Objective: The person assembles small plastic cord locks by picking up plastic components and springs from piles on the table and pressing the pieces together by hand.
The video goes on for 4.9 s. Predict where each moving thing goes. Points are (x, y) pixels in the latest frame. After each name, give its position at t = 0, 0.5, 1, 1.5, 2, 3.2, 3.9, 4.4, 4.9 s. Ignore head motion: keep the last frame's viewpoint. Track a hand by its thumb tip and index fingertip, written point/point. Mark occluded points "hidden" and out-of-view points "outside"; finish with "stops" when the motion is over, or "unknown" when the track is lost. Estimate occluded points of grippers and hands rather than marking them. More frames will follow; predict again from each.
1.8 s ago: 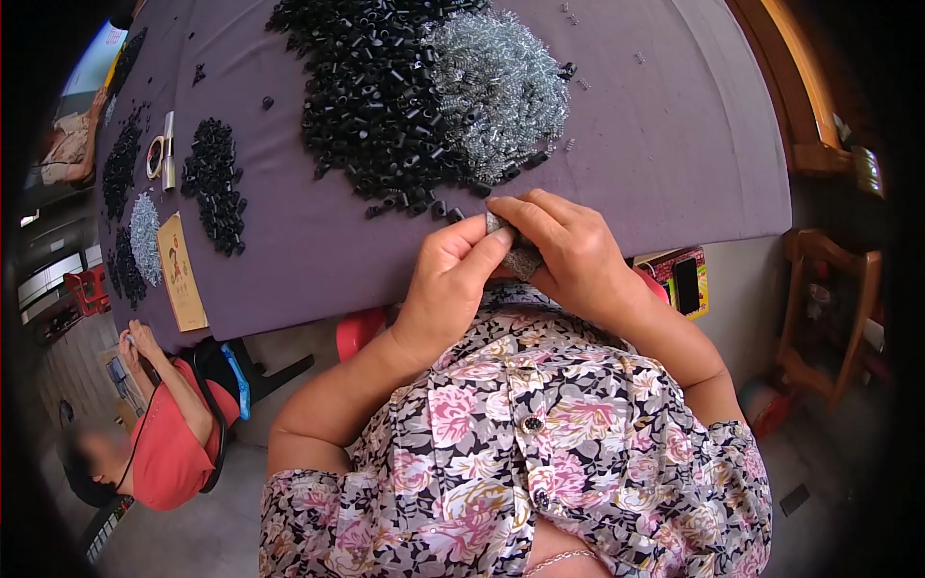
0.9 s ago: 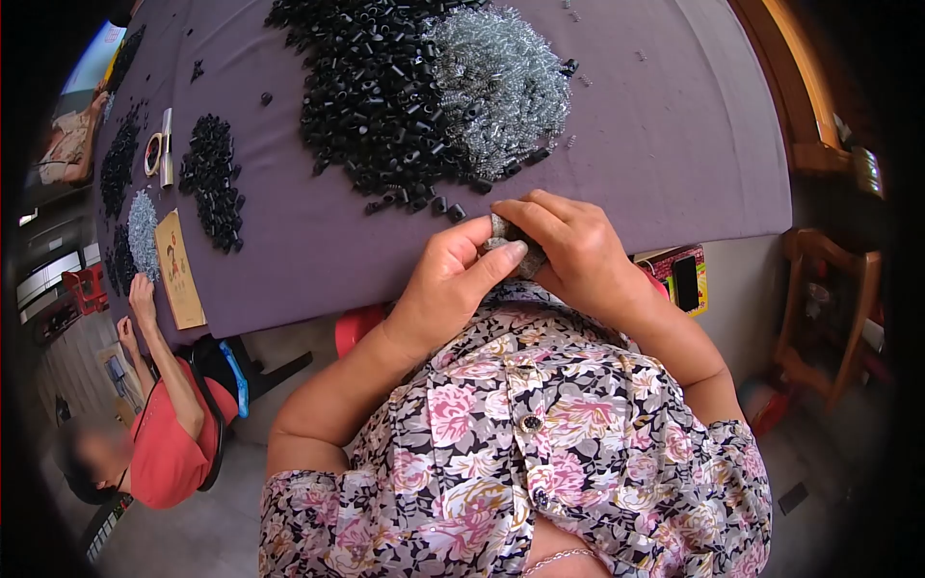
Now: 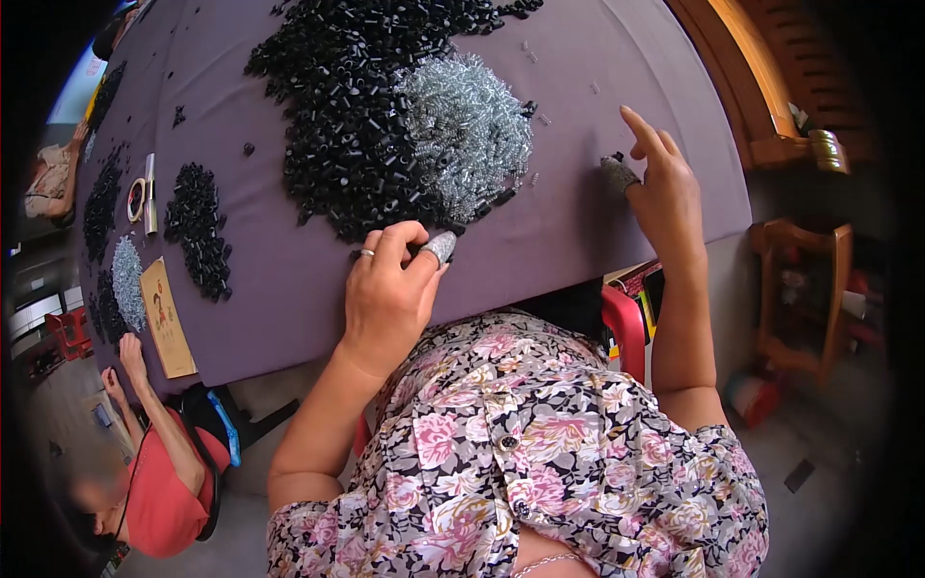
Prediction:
black plastic cord lock: (449, 259) (425, 258) (477, 269) (481, 287) hidden (455, 276) (487, 266) (495, 279) (486, 278)
left hand: (436, 268)/(432, 253) (420, 268)/(410, 255) (468, 278)/(474, 260) (475, 294)/(482, 278) (471, 292)/(473, 280) (446, 283)/(449, 266) (477, 277)/(478, 258) (484, 292)/(487, 275) (484, 288)/(485, 272)
right hand: (627, 174)/(623, 129) (565, 188)/(543, 164) (495, 276)/(489, 267) (509, 291)/(493, 276) (497, 320)/(473, 298) (478, 261)/(471, 257) (503, 258)/(494, 260) (507, 269)/(503, 269) (501, 277)/(499, 272)

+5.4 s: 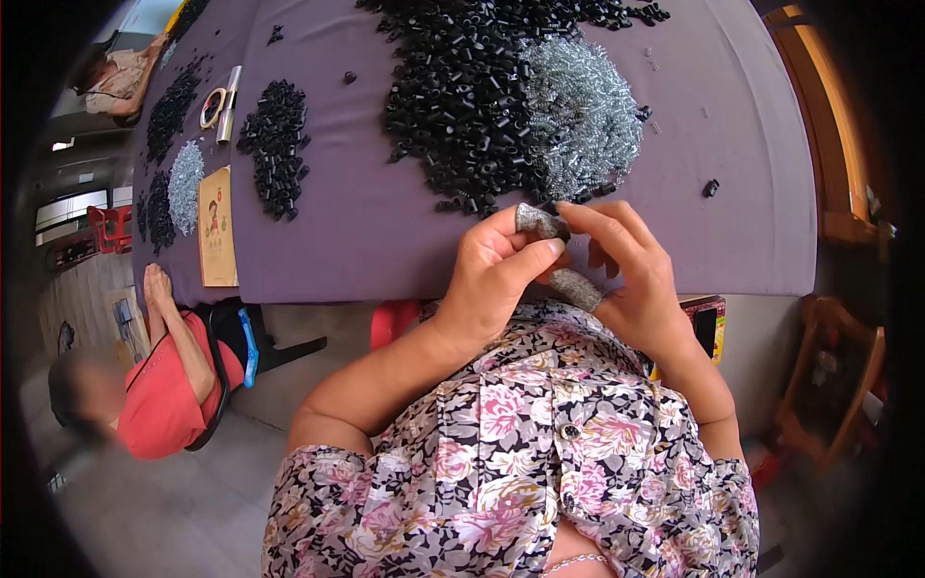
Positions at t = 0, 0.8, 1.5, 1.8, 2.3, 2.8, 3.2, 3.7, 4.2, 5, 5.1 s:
black plastic cord lock: (558, 236) hidden hidden hidden hidden hidden hidden hidden (586, 249) hidden hidden
left hand: (555, 243)/(566, 229) (569, 241)/(591, 244) (572, 237)/(595, 242) (571, 238)/(592, 241) (572, 237)/(588, 245) (571, 231)/(593, 240) (576, 235)/(598, 243) (572, 242)/(591, 255) (580, 249)/(602, 253) (575, 232)/(597, 235) (572, 230)/(594, 233)
right hand: (567, 274)/(565, 207) (577, 271)/(565, 215) (576, 267)/(569, 215) (576, 266)/(567, 212) (571, 266)/(572, 213) (577, 264)/(574, 211) (583, 260)/(577, 214) (585, 265)/(573, 218) (587, 269)/(576, 218) (588, 260)/(576, 205) (587, 259)/(574, 208)

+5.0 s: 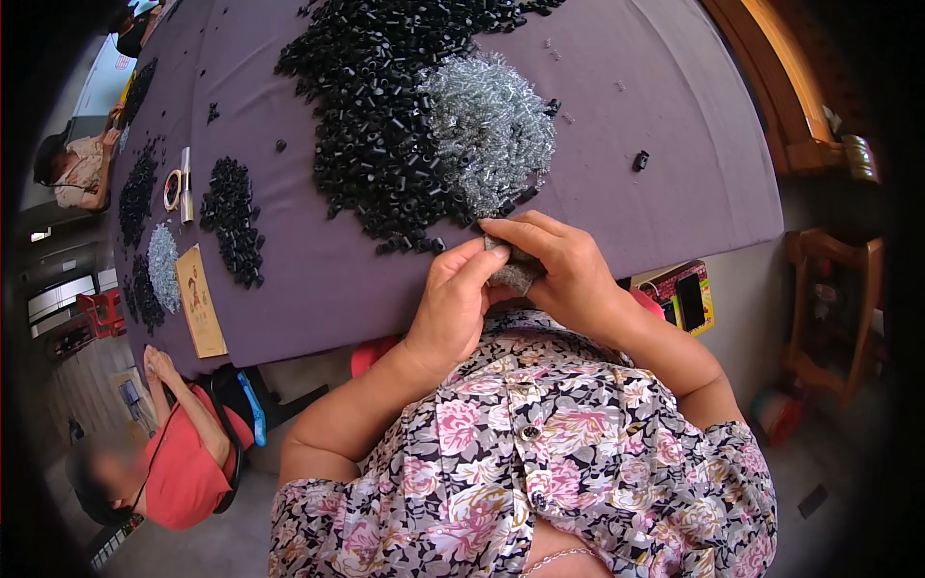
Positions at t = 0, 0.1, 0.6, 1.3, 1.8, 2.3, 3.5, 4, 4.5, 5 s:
left hand: (497, 248)/(520, 245) (494, 247)/(517, 244) (506, 260)/(529, 267) (499, 257)/(524, 256) (499, 253)/(523, 250) (497, 250)/(520, 251) (495, 249)/(522, 244) (499, 237)/(527, 231) (497, 239)/(523, 229) (490, 234)/(519, 222)
right hand: (520, 270)/(491, 223) (519, 269)/(491, 225) (523, 274)/(498, 234) (519, 273)/(493, 232) (521, 272)/(496, 229) (520, 268)/(494, 227) (516, 264)/(495, 221) (522, 258)/(497, 210) (523, 264)/(490, 205) (521, 261)/(491, 199)

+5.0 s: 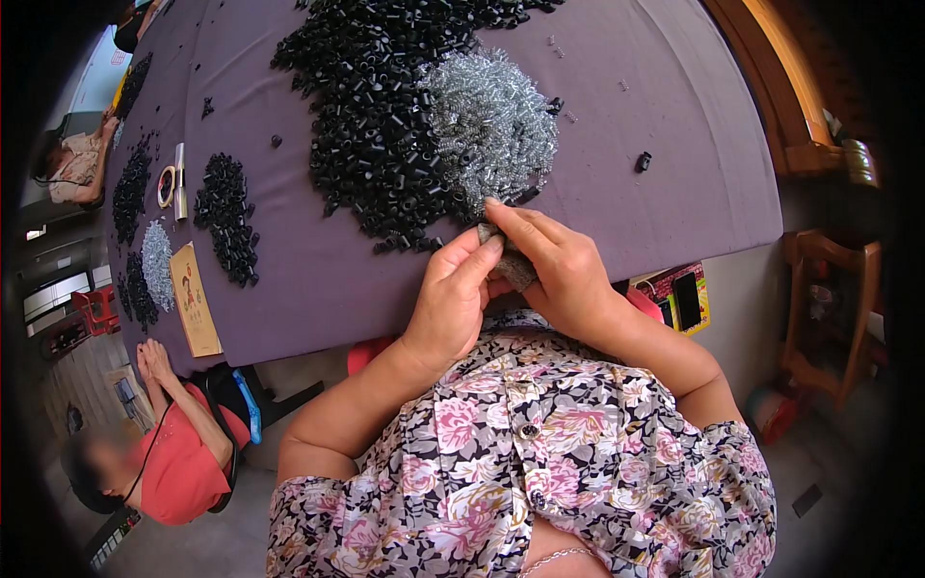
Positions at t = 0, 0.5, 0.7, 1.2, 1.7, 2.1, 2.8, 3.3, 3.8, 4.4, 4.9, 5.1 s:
left hand: (492, 236)/(521, 224) (494, 236)/(522, 227) (497, 236)/(522, 227) (500, 254)/(522, 253) (501, 259)/(519, 260) (505, 264)/(516, 269) (508, 266)/(515, 263) (509, 264)/(519, 261) (496, 245)/(515, 245) (497, 249)/(520, 240) (503, 254)/(522, 259) (504, 252)/(524, 259)
right hand: (522, 262)/(493, 200) (515, 268)/(490, 197) (523, 265)/(495, 200) (532, 264)/(503, 227) (527, 265)/(516, 242) (524, 264)/(520, 243) (530, 262)/(527, 245) (530, 264)/(527, 247) (536, 260)/(506, 232) (520, 266)/(489, 215) (524, 271)/(494, 232) (522, 267)/(492, 228)

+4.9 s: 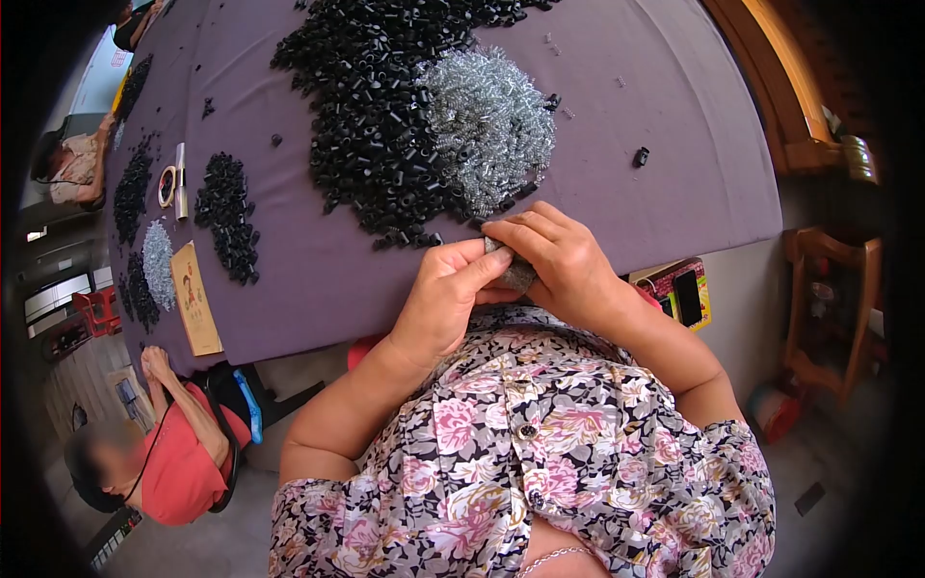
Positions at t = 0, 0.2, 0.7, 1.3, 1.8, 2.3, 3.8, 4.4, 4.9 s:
black plastic cord lock: hidden hidden hidden hidden (514, 257) (632, 149) hidden hidden hidden
small pile of black plastic parts: (225, 215) (225, 215) (225, 215) (225, 215) (225, 215) (225, 215) (253, 200) (243, 189) (253, 191)
left hand: (503, 249)/(521, 255) (503, 247)/(524, 255) (505, 250)/(525, 255) (508, 247)/(529, 250) (497, 250)/(522, 256) (264, 268)/(242, 246) (206, 175)/(202, 171) (215, 192)/(208, 203) (229, 207)/(218, 197)
right hand: (524, 267)/(493, 227) (522, 263)/(491, 223) (533, 269)/(489, 225) (532, 268)/(493, 221) (519, 270)/(484, 229) (641, 159)/(626, 123) (648, 164)/(629, 118) (659, 176)/(640, 135) (683, 182)/(665, 139)

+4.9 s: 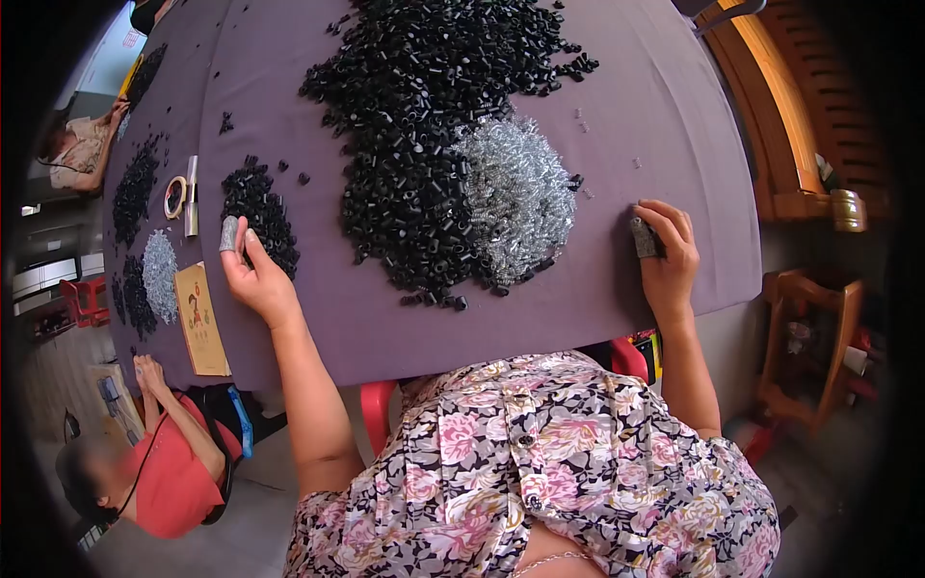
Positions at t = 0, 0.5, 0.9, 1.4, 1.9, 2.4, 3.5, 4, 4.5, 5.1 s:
large pile of black plastic parts: (419, 130) (419, 130) (419, 126) (425, 161) (423, 186) stops
left hand: (249, 232)/(236, 219) (368, 114)/(332, 85) (370, 95)/(353, 75) (414, 217)/(388, 172) (406, 264)/(374, 230) (499, 304)/(497, 294) (489, 315)/(487, 306) (461, 311)/(460, 293) (485, 307)/(483, 300) (484, 307)/(480, 300)
right hand: (652, 243)/(641, 210) (655, 246)/(645, 215) (652, 244)/(643, 216) (648, 243)/(635, 214) (628, 256)/(622, 232) (568, 290)/(549, 266) (572, 306)/(547, 275) (569, 304)/(542, 276) (566, 295)/(555, 274) (565, 299)/(549, 280)

